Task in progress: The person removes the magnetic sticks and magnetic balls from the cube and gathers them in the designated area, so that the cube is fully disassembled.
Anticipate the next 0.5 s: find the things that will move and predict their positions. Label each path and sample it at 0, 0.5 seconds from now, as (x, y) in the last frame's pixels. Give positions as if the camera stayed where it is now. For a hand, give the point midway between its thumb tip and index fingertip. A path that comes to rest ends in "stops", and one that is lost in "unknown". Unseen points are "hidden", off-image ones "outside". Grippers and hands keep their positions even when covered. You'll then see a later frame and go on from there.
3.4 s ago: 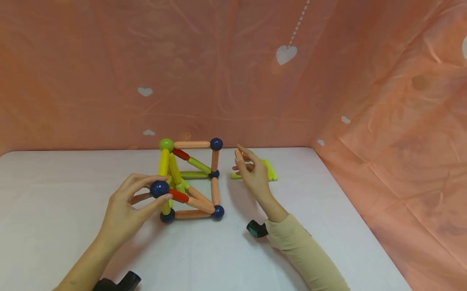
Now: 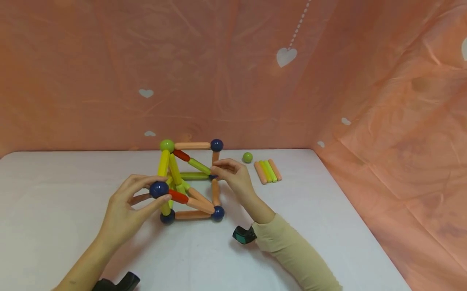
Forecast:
right hand: (209, 167) (186, 177)

